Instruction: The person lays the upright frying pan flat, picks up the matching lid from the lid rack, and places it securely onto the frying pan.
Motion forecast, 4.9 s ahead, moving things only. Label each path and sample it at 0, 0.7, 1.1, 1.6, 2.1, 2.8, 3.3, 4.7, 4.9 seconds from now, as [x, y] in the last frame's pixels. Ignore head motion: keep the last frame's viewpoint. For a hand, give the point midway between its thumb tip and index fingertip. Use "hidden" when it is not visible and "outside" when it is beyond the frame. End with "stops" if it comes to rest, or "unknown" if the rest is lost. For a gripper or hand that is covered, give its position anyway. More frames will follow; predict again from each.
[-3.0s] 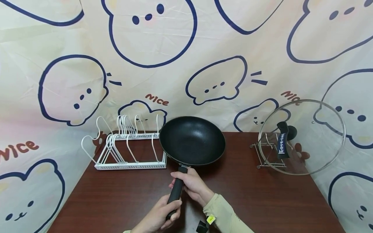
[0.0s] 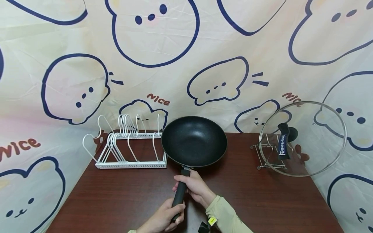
right hand: [173, 175] [174, 176] [174, 176] [175, 176] [175, 176] [176, 175] [180, 175] [281, 123] [283, 126]

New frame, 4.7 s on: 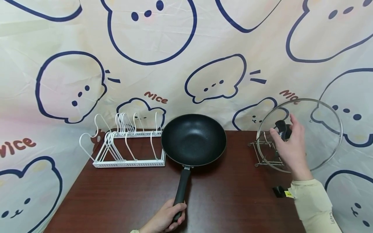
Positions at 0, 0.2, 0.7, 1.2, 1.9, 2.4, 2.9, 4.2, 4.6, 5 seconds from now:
glass lid with black handle: [295, 135] [295, 135] [296, 134] [295, 134] [296, 135] [296, 134] [296, 134] [300, 130] [302, 129] [306, 126]
right hand: [279, 121] [281, 124] [277, 130] [279, 129] [278, 132] [278, 132] [278, 133] [280, 130] [281, 130] [284, 129]

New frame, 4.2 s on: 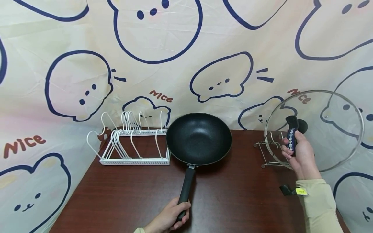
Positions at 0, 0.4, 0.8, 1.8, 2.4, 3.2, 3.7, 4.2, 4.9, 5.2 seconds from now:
glass lid with black handle: [309, 130] [311, 129] [315, 127] [323, 122] [320, 120] [310, 122] [301, 124] [295, 125] [285, 128] [280, 128]
right hand: [288, 130] [289, 130] [291, 129] [295, 127] [294, 124] [286, 125] [281, 125] [276, 126] [270, 127] [266, 127]

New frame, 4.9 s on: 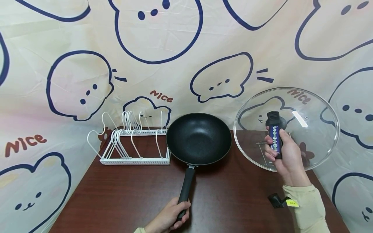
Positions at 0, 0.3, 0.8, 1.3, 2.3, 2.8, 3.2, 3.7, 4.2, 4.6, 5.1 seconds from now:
glass lid with black handle: [284, 128] [279, 128] [272, 129] [263, 130] [243, 133] [234, 134] [229, 135] [225, 136] [220, 138] [218, 139] [215, 141]
right hand: [270, 127] [266, 127] [260, 127] [253, 127] [236, 128] [229, 128] [223, 129] [219, 130] [215, 131] [213, 133] [211, 134]

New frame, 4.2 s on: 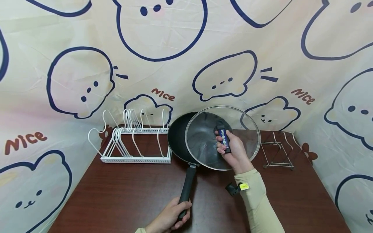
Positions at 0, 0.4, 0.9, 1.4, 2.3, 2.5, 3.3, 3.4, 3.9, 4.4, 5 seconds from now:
glass lid with black handle: [223, 138] [220, 139] [217, 141] [215, 143] [214, 142] [213, 142] [212, 142] [212, 142] [211, 141] stops
right hand: [218, 131] [215, 132] [214, 133] [212, 134] [210, 133] [209, 132] [206, 132] [206, 132] [204, 132] [202, 131] [200, 130]

